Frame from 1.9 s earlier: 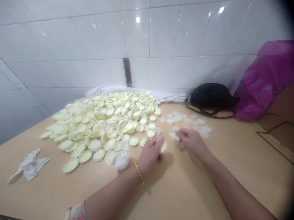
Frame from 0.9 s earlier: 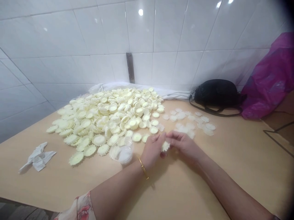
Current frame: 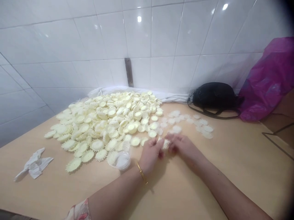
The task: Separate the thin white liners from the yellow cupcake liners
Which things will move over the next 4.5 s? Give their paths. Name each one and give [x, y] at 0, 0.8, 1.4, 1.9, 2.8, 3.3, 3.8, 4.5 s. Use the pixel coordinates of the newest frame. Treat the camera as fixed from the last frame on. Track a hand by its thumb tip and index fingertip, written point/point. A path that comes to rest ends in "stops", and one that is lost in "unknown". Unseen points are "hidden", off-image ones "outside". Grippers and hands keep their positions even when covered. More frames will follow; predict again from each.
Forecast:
stack of fluted cupcake liners: [165, 144] [166, 145] [162, 150] [168, 149] [165, 148] [163, 149] [165, 147] [166, 148]
left hand: [166, 138]/[163, 148] [169, 141]/[163, 151] [165, 138]/[167, 144] [170, 143]/[165, 152] [168, 140]/[166, 147] [168, 138]/[165, 144] [172, 141]/[167, 146] [170, 150]/[165, 140]
right hand: [167, 135]/[166, 142] [177, 129]/[181, 137] [175, 142]/[167, 142] [168, 141]/[167, 145] [170, 140]/[175, 144] [192, 130]/[189, 134] [166, 140]/[169, 146] [183, 129]/[180, 132]

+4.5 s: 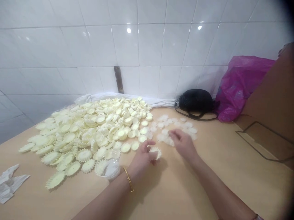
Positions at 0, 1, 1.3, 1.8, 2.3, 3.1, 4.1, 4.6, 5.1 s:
left hand: [159, 155]/[155, 145] [162, 148]/[158, 148] [161, 151]/[156, 152] [158, 149]/[154, 149] [156, 150]/[153, 152] [160, 153]/[157, 156] [155, 143]/[156, 152] [161, 150]/[156, 151] [154, 142]/[155, 147]
right hand: [170, 133]/[168, 136] [157, 143]/[160, 146] [156, 141]/[159, 149] [154, 149]/[158, 149] [155, 150]/[153, 151] [176, 131]/[174, 134] [155, 151]/[157, 155] [157, 142]/[160, 150] [156, 146]/[160, 151]

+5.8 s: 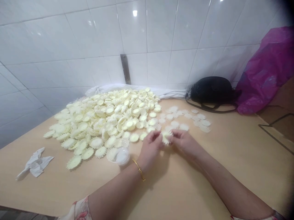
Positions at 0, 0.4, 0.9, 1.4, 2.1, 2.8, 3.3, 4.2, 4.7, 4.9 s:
left hand: [164, 135]/[163, 135] [168, 137]/[166, 137] [169, 139]/[166, 143] [169, 137]/[170, 142] [168, 137]/[165, 141] [165, 138]/[163, 140] [165, 139]/[164, 140] [164, 139]/[162, 141] stops
right hand: [164, 137]/[171, 142] [164, 136]/[174, 141] [163, 137]/[166, 140] [165, 129]/[171, 142] [166, 130]/[168, 144] [166, 135]/[167, 142] [166, 137]/[166, 143] [170, 132]/[172, 137] [181, 125]/[182, 127] [182, 129]/[179, 131]

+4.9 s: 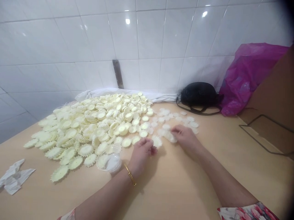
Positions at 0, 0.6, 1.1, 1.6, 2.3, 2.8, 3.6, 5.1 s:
left hand: [155, 143]/[152, 145] [156, 141]/[154, 146] [157, 140]/[156, 146] [155, 140]/[153, 145] [155, 138]/[153, 148] [156, 140]/[154, 149] [163, 147]/[160, 143] [155, 139]/[156, 146]
right hand: [173, 132]/[170, 135] [159, 136]/[158, 139] [158, 140]/[159, 144] [174, 126]/[175, 130] [157, 139]/[154, 148] [162, 136]/[162, 140] [160, 138]/[159, 143] [163, 130]/[162, 134]

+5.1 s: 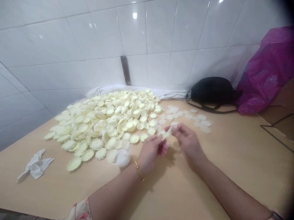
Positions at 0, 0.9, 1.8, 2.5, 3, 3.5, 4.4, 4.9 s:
stack of fluted cupcake liners: [164, 136] [165, 147] [166, 142] [164, 144] [164, 142] [163, 145] [166, 140] [163, 148]
left hand: [164, 135]/[165, 143] [168, 138]/[160, 146] [167, 139]/[163, 145] [163, 133]/[160, 144] [163, 133]/[164, 141] [158, 133]/[156, 138] [168, 144]/[164, 143] [167, 135]/[166, 143]
right hand: [173, 127]/[172, 131] [164, 141]/[164, 146] [175, 133]/[178, 136] [165, 142]/[166, 144] [163, 140]/[163, 142] [180, 124]/[183, 127] [166, 138]/[168, 142] [163, 141]/[173, 145]

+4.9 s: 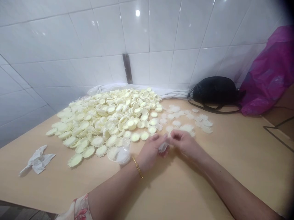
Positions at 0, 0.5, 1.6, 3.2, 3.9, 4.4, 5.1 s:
stack of fluted cupcake liners: [163, 147] [163, 142] [162, 139] [165, 144] stops
left hand: [168, 134]/[166, 142] [165, 133]/[163, 139] [163, 134]/[158, 139] [163, 153]/[164, 154] [160, 147]/[161, 150] [161, 144]/[159, 146] [160, 143]/[158, 147]
right hand: [163, 139]/[173, 144] [167, 141]/[173, 144] [172, 130]/[177, 137] [184, 124]/[181, 123] [186, 113]/[187, 119] [172, 116]/[170, 117] [171, 122]/[170, 116]

